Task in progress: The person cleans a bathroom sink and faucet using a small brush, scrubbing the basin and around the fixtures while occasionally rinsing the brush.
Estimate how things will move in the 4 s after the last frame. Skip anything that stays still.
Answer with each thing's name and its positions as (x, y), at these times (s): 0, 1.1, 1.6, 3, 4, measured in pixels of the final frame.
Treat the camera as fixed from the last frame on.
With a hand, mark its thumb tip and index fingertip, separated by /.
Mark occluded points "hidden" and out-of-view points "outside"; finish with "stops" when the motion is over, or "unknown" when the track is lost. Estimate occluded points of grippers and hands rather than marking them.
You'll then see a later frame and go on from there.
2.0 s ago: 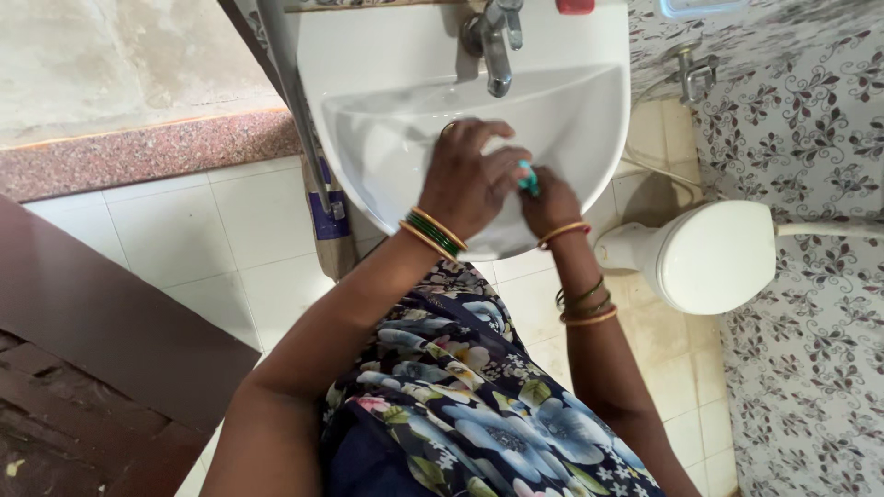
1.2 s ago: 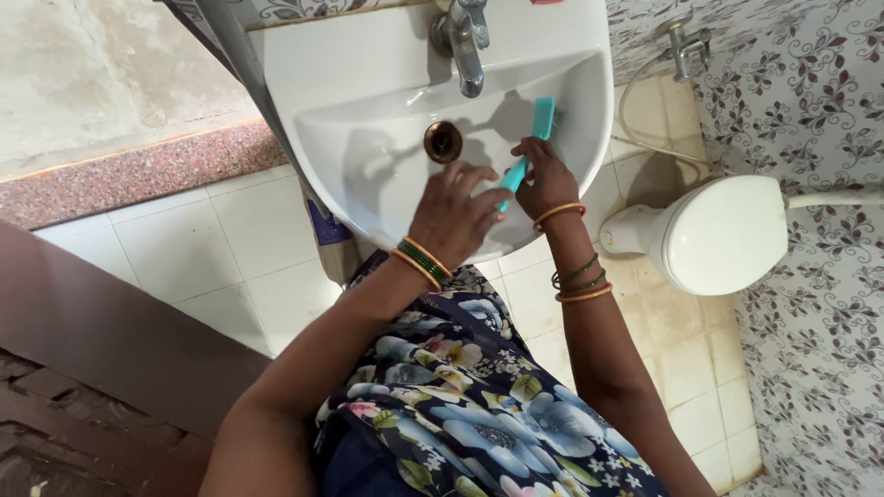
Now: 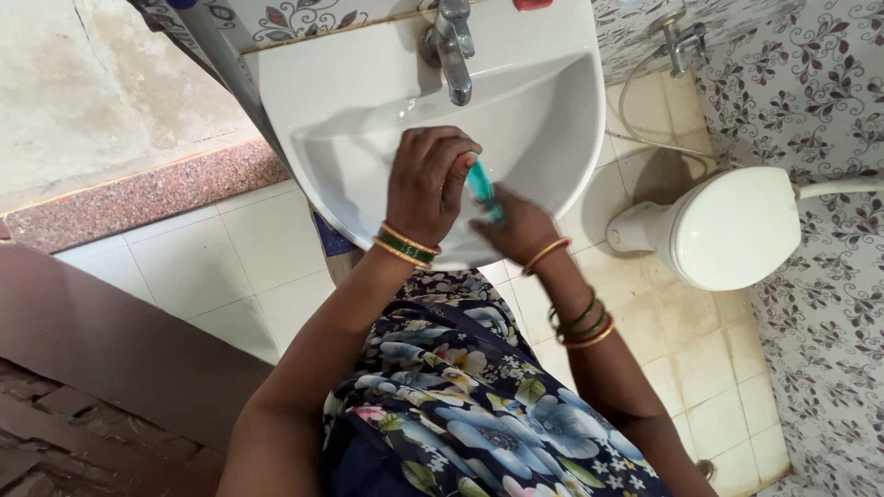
small turquoise scrub brush: (483, 191) (533, 169) (453, 217) (490, 172) (464, 179)
left hand: (474, 157)/(473, 150) (503, 208)/(504, 187) (466, 194)/(460, 182) (463, 166)/(455, 167) (454, 166)/(449, 164)
right hand: (468, 226)/(480, 197) (519, 174)/(529, 165) (433, 234)/(437, 234) (483, 189)/(492, 163) (454, 200)/(467, 167)

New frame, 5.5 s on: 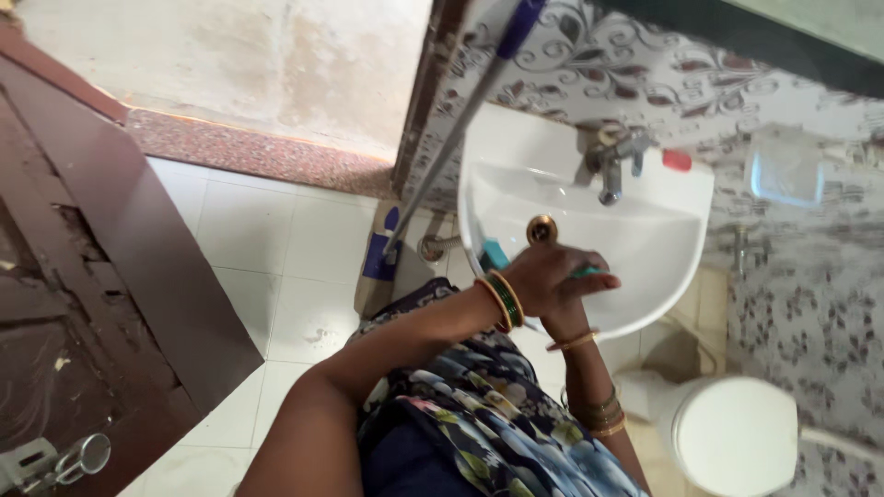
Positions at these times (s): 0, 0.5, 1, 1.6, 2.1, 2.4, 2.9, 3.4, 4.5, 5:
small turquoise scrub brush: (530, 266) (594, 287) hidden hidden (598, 271) (563, 279) (619, 253) (579, 288) (603, 267) hidden
left hand: (608, 285)/(600, 276) (608, 321)/(615, 309) (600, 263)/(605, 275) (605, 283)/(615, 281) (591, 279)/(591, 268) (578, 251)/(588, 250) (576, 291)/(585, 292) (571, 263)/(576, 268) (609, 269)/(618, 261) (611, 270)/(627, 266)
right hand: (525, 287)/(529, 262) (589, 313)/(598, 302) (544, 286)/(542, 269) (545, 291)/(555, 267) (563, 288)/(585, 271) (533, 296)/(553, 265) (591, 275)/(602, 257) (563, 291)/(572, 296) (575, 273)/(582, 267) (537, 278)/(541, 259)

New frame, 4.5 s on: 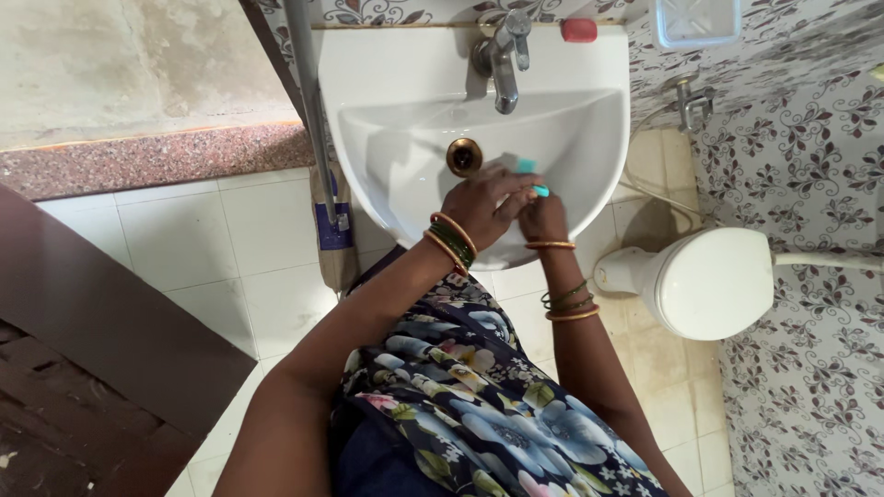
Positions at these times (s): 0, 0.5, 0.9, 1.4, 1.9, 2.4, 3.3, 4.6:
small turquoise scrub brush: (533, 181) hidden hidden hidden hidden (493, 223) (564, 178) (513, 223)
left hand: (529, 188)/(538, 174) (526, 191)/(543, 181) (525, 190)/(535, 183) (508, 180)/(521, 190) (489, 175)/(498, 177) (473, 220)/(470, 201) (532, 218)/(554, 189) (476, 246)/(480, 236)
right hand: (513, 193)/(520, 184) (474, 213)/(473, 191) (501, 229)/(502, 220) (497, 216)/(502, 210) (443, 225)/(443, 198) (491, 232)/(490, 218) (544, 203)/(555, 171) (496, 246)/(504, 222)

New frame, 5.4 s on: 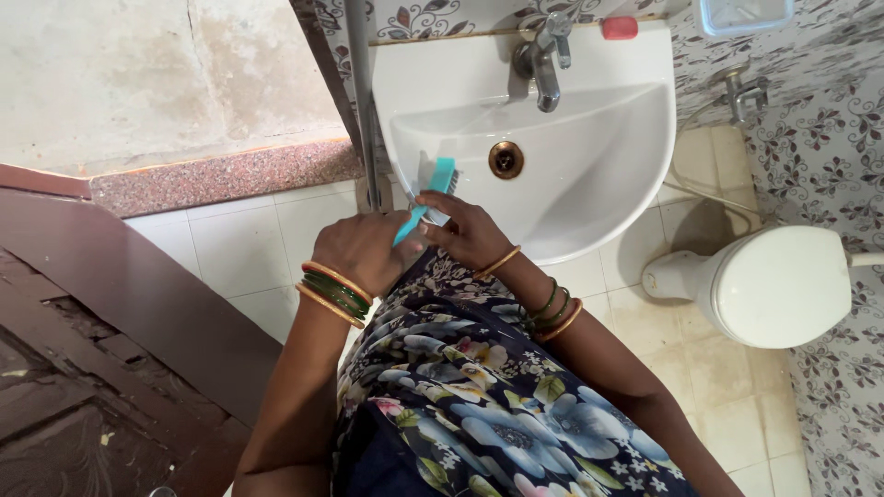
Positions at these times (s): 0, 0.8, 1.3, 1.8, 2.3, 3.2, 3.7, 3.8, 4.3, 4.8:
small turquoise scrub brush: (424, 206) (445, 205) (487, 199) (480, 203) (522, 188) (492, 180) (503, 173) (507, 175) (522, 198) (542, 196)
left hand: (414, 237)/(409, 225) (443, 236)/(437, 215) (475, 230)/(477, 205) (494, 225)/(489, 202) (535, 205)/(522, 186) (513, 163)/(503, 153) (522, 190)/(501, 147) (522, 196)/(498, 150) (513, 179)/(510, 182) (532, 209)/(518, 193)
right hand: (424, 230)/(421, 199) (444, 228)/(444, 203) (483, 214)/(483, 198) (481, 234)/(483, 219) (520, 207)/(523, 205) (487, 200)/(488, 215) (506, 186)/(502, 198) (506, 183)/(510, 196) (504, 210)/(518, 203) (533, 212)/(547, 191)

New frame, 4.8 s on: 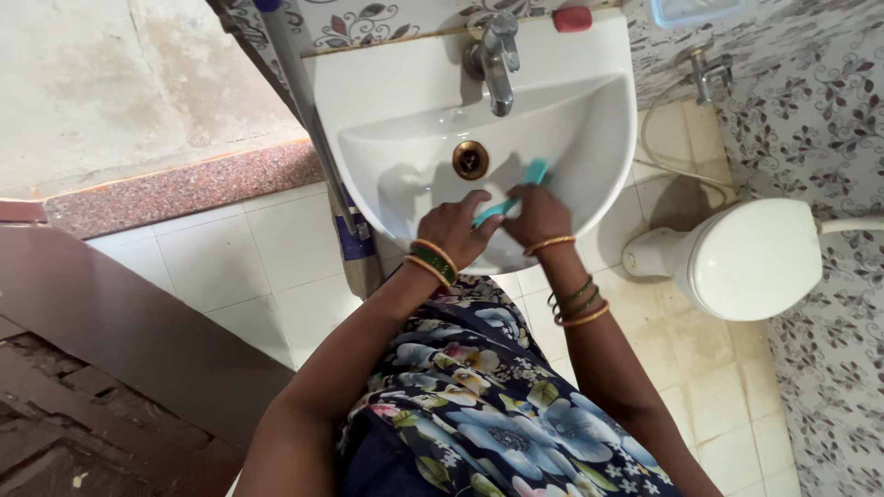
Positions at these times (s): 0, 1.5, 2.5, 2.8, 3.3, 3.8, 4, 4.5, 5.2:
small turquoise scrub brush: (511, 200) (461, 220) (531, 164) (500, 207) (537, 180) (461, 225) (496, 217) (475, 234) (489, 228)
left hand: (502, 216)/(487, 200) (463, 213)/(462, 192) (502, 179)/(506, 163) (500, 181)/(500, 173) (505, 223)/(512, 207) (461, 227)/(465, 203) (478, 238)/(482, 221) (506, 265)/(503, 233) (540, 252)/(539, 231)
right hand: (504, 216)/(516, 193) (455, 245)/(459, 215) (512, 175)/(512, 162) (490, 212)/(495, 203) (507, 212)/(514, 181) (457, 239)/(457, 220) (471, 236)/(474, 211) (478, 255)/(471, 235) (495, 245)/(488, 225)

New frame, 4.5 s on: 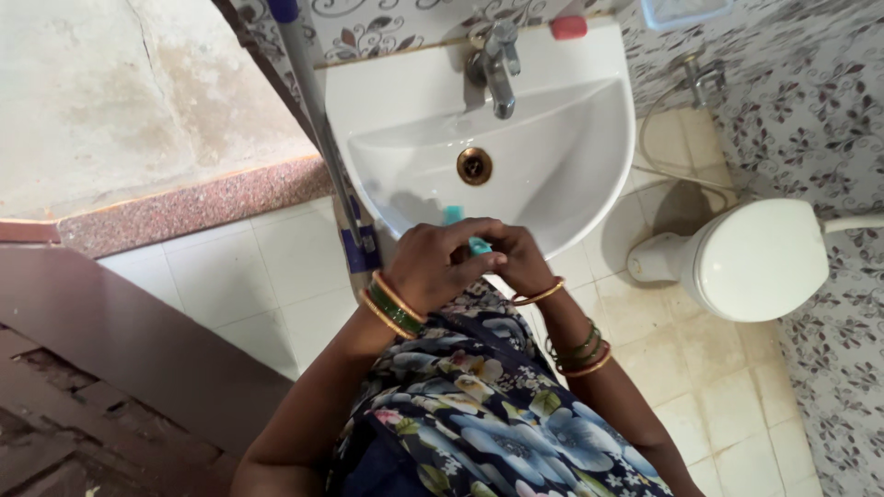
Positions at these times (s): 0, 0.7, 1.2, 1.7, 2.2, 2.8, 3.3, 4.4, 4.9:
small turquoise scrub brush: (468, 235) (483, 229) (483, 212) (505, 213) (521, 208) (520, 192) (503, 188) (550, 181) (544, 179)
left hand: (498, 264)/(495, 233) (532, 251)/(531, 230) (514, 251)/(512, 237) (521, 233)/(527, 226) (521, 236)/(528, 227) (512, 187)/(512, 187) (502, 181)/(496, 180) (522, 216)/(518, 202) (535, 182)/(533, 178)
right hand: (473, 256)/(466, 236) (490, 246)/(483, 227) (487, 239)/(474, 216) (502, 227)/(501, 216) (512, 227)/(514, 215) (505, 193)/(506, 184) (481, 207)/(475, 202) (517, 209)/(524, 195) (516, 193)/(521, 188)

